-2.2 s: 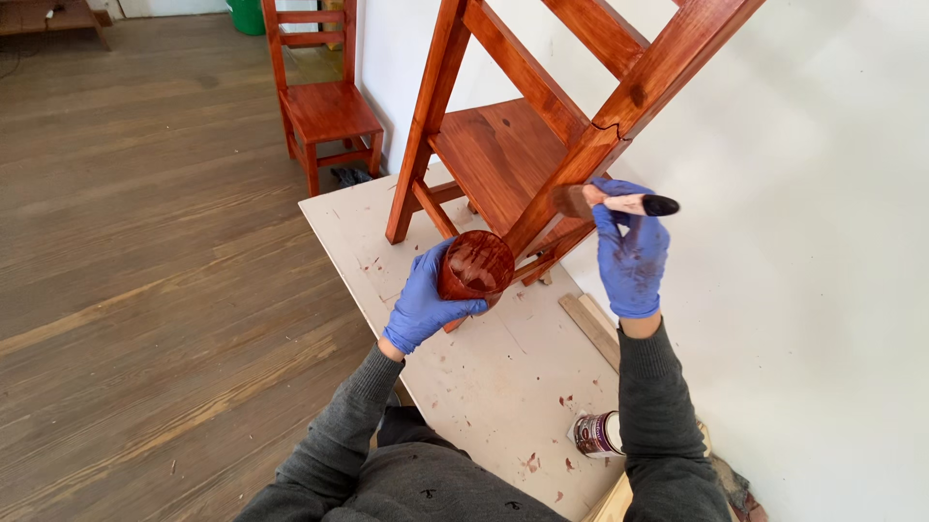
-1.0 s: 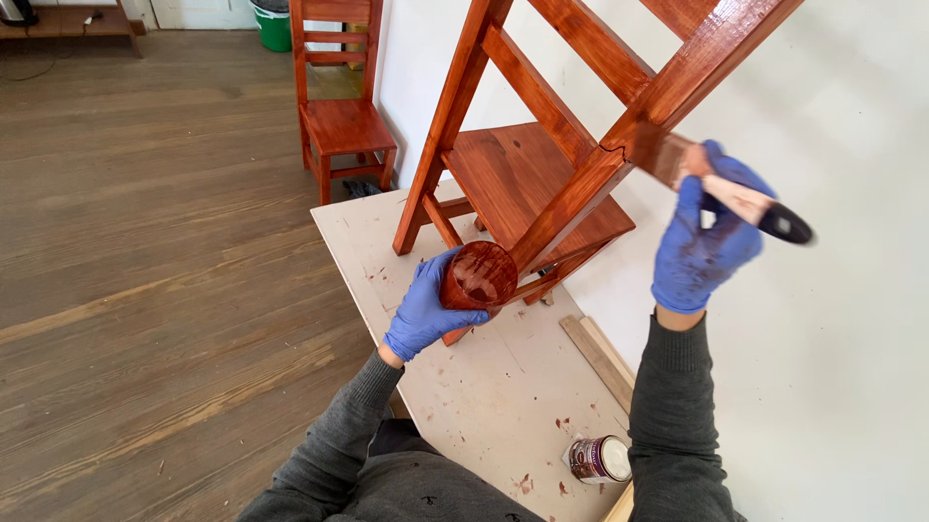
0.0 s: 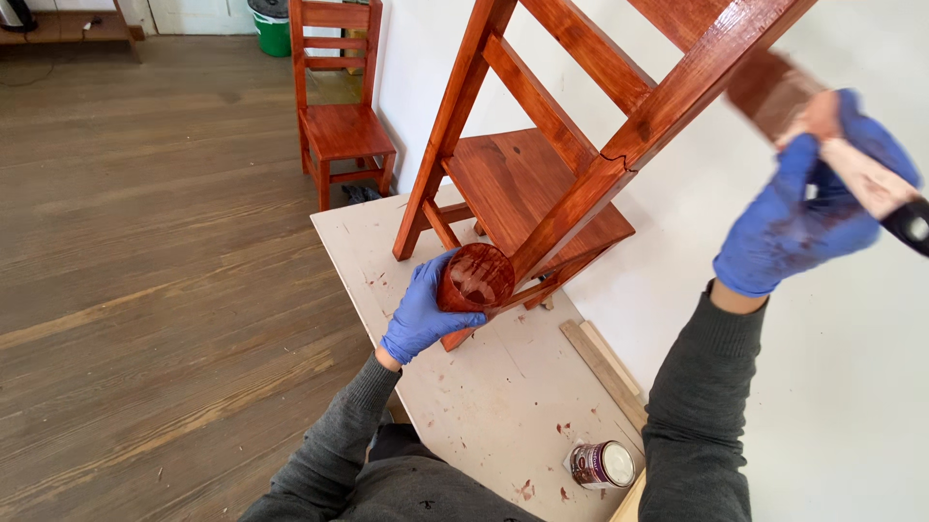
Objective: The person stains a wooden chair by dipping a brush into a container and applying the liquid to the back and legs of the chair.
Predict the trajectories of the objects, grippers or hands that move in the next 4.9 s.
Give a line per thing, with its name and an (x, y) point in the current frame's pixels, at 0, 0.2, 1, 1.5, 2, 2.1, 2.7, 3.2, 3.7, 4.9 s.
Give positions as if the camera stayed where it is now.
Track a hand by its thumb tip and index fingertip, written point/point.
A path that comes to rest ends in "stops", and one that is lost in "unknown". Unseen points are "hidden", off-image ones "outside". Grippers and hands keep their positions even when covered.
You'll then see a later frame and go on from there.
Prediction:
black-tipped paintbrush: (830, 148) (847, 168) (797, 132) (797, 122) (923, 98) (858, 103) (909, 107) (769, 174) outside (745, 173)
plastic cup of red stain: (475, 281) (477, 276) (536, 217) (564, 185) (561, 185) (562, 184) (543, 184) (533, 185) (539, 190) (525, 196)
left hand: (484, 318)/(460, 251) (485, 313)/(461, 247) (545, 265)/(532, 186) (571, 230)/(549, 143) (562, 218)/(556, 143) (561, 217)/(552, 144) (545, 218)/(529, 146) (545, 230)/(524, 143) (540, 226)/(528, 150) (538, 245)/(517, 160)
right hand: (812, 127)/(858, 121) (836, 160)/(887, 172) (755, 123)/(796, 119) (747, 121)/(785, 99) (895, 87)/outside (806, 97)/(840, 81) (908, 98)/outside (736, 167)/(773, 164) outside (722, 167)/(742, 158)

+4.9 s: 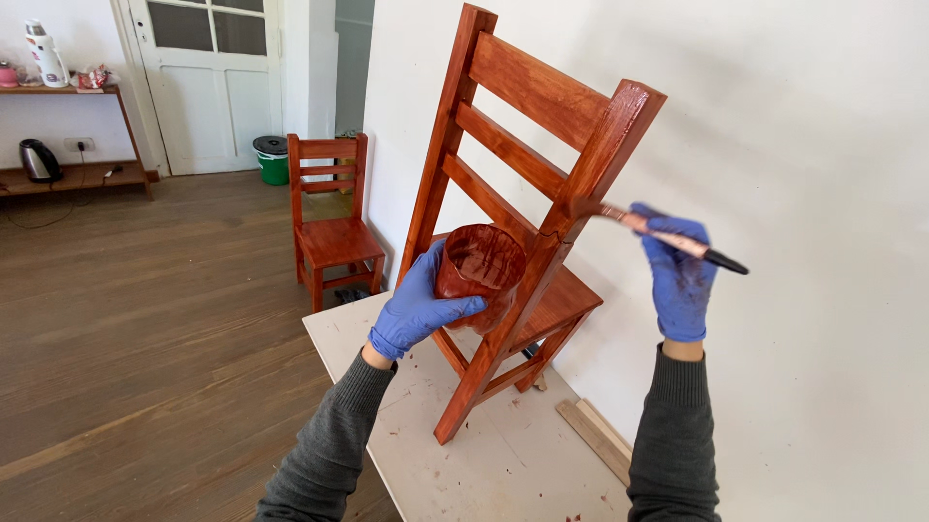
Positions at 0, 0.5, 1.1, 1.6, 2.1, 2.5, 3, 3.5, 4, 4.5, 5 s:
black-tipped paintbrush: (656, 232) (625, 171) (702, 222) (584, 310) (685, 268) (603, 330) (659, 262) (562, 335) (607, 296) (540, 309) (566, 345)
plastic cup of red stain: (480, 270) (475, 275) (478, 276) (462, 286) (449, 312) (439, 336) (449, 385) (419, 445) (430, 437) (427, 447) (396, 434)
left hand: (496, 309)/(472, 241) (479, 304)/(464, 243) (482, 305)/(467, 247) (475, 326)/(451, 260) (461, 352)/(437, 286) (451, 381)/(428, 308) (457, 418)/(430, 352) (443, 486)/(401, 415) (453, 484)/(413, 408) (451, 492)/(408, 419) (418, 478)/(377, 407)
right hand: (638, 230)/(650, 221) (604, 171)/(621, 163) (693, 210)/(716, 222) (562, 310)/(576, 302) (678, 256)/(690, 274) (578, 318)/(602, 317) (650, 254)/(672, 264) (550, 333)/(554, 329) (596, 297)/(605, 293) (522, 310)/(533, 305) (547, 338)/(559, 334)

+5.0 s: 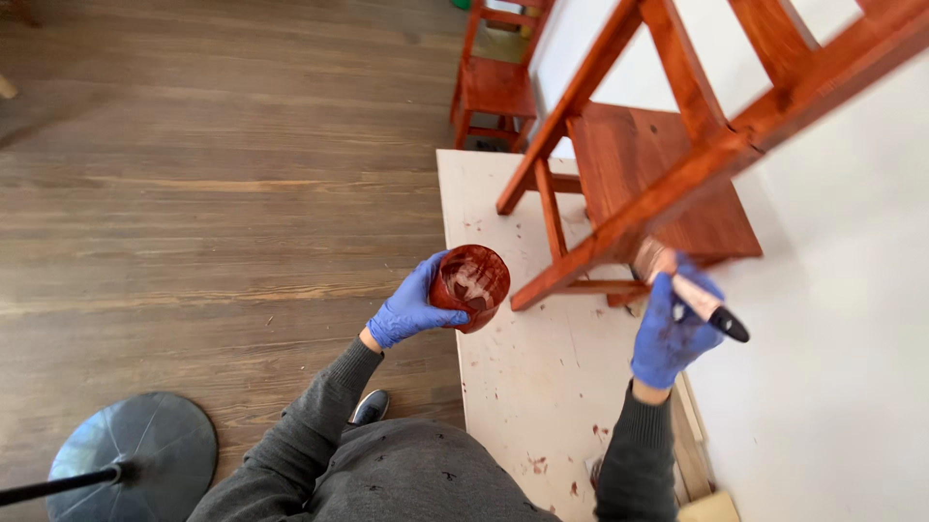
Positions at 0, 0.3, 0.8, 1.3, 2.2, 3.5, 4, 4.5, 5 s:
black-tipped paintbrush: (679, 284) (571, 263) (562, 301) (553, 451) (569, 514) (561, 447) (575, 479) (581, 475) (588, 483)
plastic cup of red stain: (470, 284) (408, 270) (439, 274) (539, 381) (562, 425) (567, 440) (586, 468) (577, 468) (577, 468)
left hand: (473, 328)/(464, 255) (420, 315)/(407, 243) (433, 322)/(438, 248) (514, 410)/(552, 366) (542, 447)/(565, 403) (556, 470)/(568, 419) (578, 498)/(591, 451) (548, 450)/(551, 405) (379, 401)/(364, 385)
right hand: (661, 267)/(678, 269) (564, 258)/(581, 254) (541, 290)/(565, 281) (571, 486)/(562, 461) (579, 506)/(604, 502) (561, 455)/(592, 446) (570, 479)/(599, 475) (591, 471)/(634, 479) (513, 395)/(524, 398)

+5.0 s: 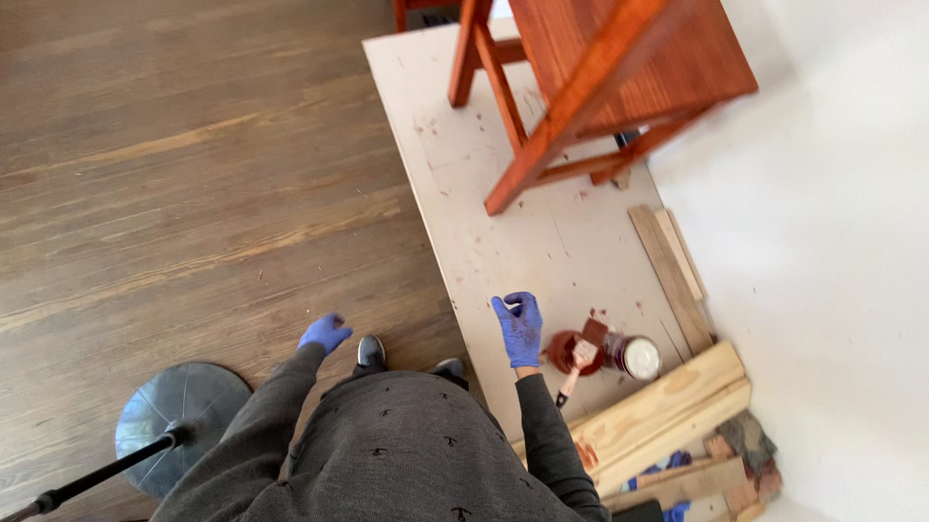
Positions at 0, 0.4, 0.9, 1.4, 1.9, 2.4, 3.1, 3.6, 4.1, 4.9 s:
left hand: (365, 330)/(349, 317) (293, 352)/(287, 353) (394, 158)/(411, 155) (464, 15)/(490, 39) (459, 34)/(495, 46) (314, 170)/(337, 171) (284, 219)/(292, 222) (339, 228)/(335, 219) (468, 142)/(452, 102) (509, 119)/(490, 46)
right hand: (492, 296)/(504, 296) (454, 264)/(455, 257) (645, 173)/(600, 151) (675, 141)/(634, 118) (661, 136)/(628, 114) (582, 217)/(557, 209) (479, 264)/(455, 261) (515, 273)/(484, 258) (598, 245)/(563, 227) (706, 166)/(670, 149)

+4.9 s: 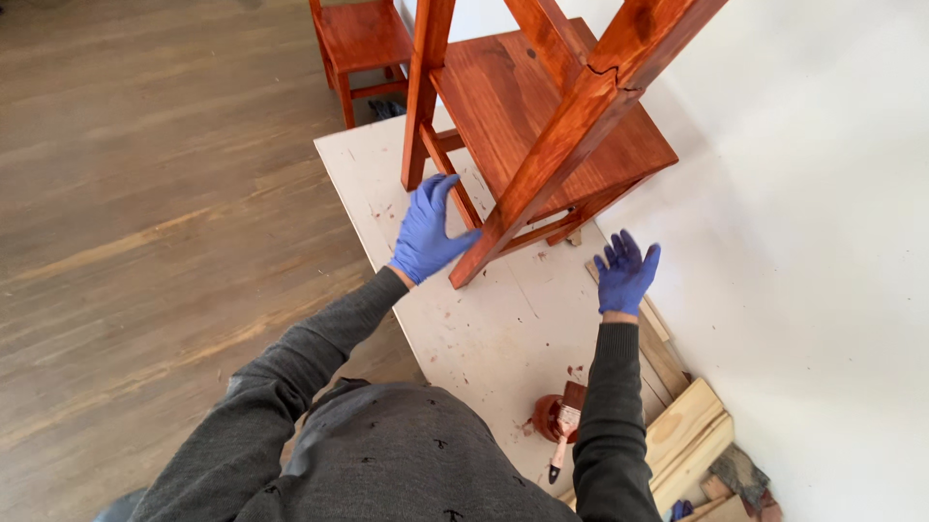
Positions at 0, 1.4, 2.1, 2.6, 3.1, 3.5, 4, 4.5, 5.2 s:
red-stained wooden chair: (530, 116) (530, 116) (530, 116) (542, 129) (549, 140) (532, 148) (524, 144) (530, 145) (521, 136)
left hand: (482, 231)/(456, 172) (540, 240)/(475, 185) (537, 227)/(495, 182) (530, 234)/(477, 180) (522, 241)/(466, 186) (491, 249)/(432, 187) (475, 227)/(416, 162) (475, 229)/(418, 163) (464, 219)/(408, 147)
right hand: (660, 246)/(625, 231) (717, 168)/(685, 157) (716, 159)/(683, 156) (690, 159)/(692, 166) (695, 184)/(691, 193) (683, 223)/(680, 228) (674, 205)/(658, 219) (675, 207)/(652, 225) (669, 216)/(649, 230)

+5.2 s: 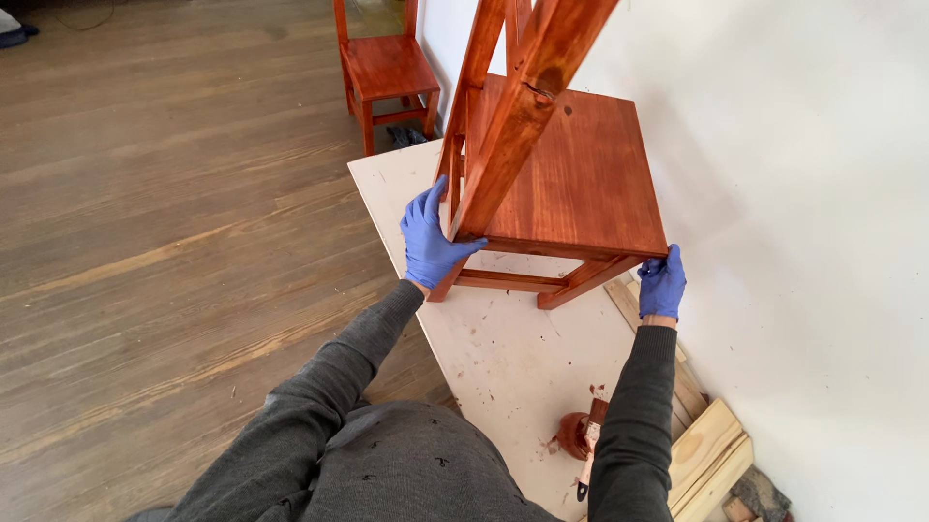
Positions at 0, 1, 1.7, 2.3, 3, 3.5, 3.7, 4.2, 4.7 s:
red-stained wooden chair: (540, 167) (545, 162) (545, 152) (506, 282) stops
black-tipped paintbrush: (592, 442) (592, 442) (592, 442) (592, 442) (592, 442) (592, 442) (586, 447) (641, 476) (583, 476)
plastic cup of red stain: (578, 435) (578, 435) (578, 435) (578, 435) (578, 435) (578, 435) (583, 440) (575, 444) (518, 428)
left hand: (491, 242)/(442, 175) (464, 163)/(452, 91) (456, 130)/(449, 68) (444, 129)/(428, 80) (533, 436)/(533, 407) (554, 467)/(559, 400) (557, 469)/(567, 401) (557, 468)/(565, 414) (516, 452)/(506, 390)
right hand: (679, 244)/(660, 257) (609, 289)/(584, 298) (583, 276)/(560, 280) (565, 350)/(543, 343) (592, 489)/(571, 493) (573, 479)/(583, 480) (558, 467)/(567, 466) (626, 507)/(632, 500) (609, 515)/(612, 497)

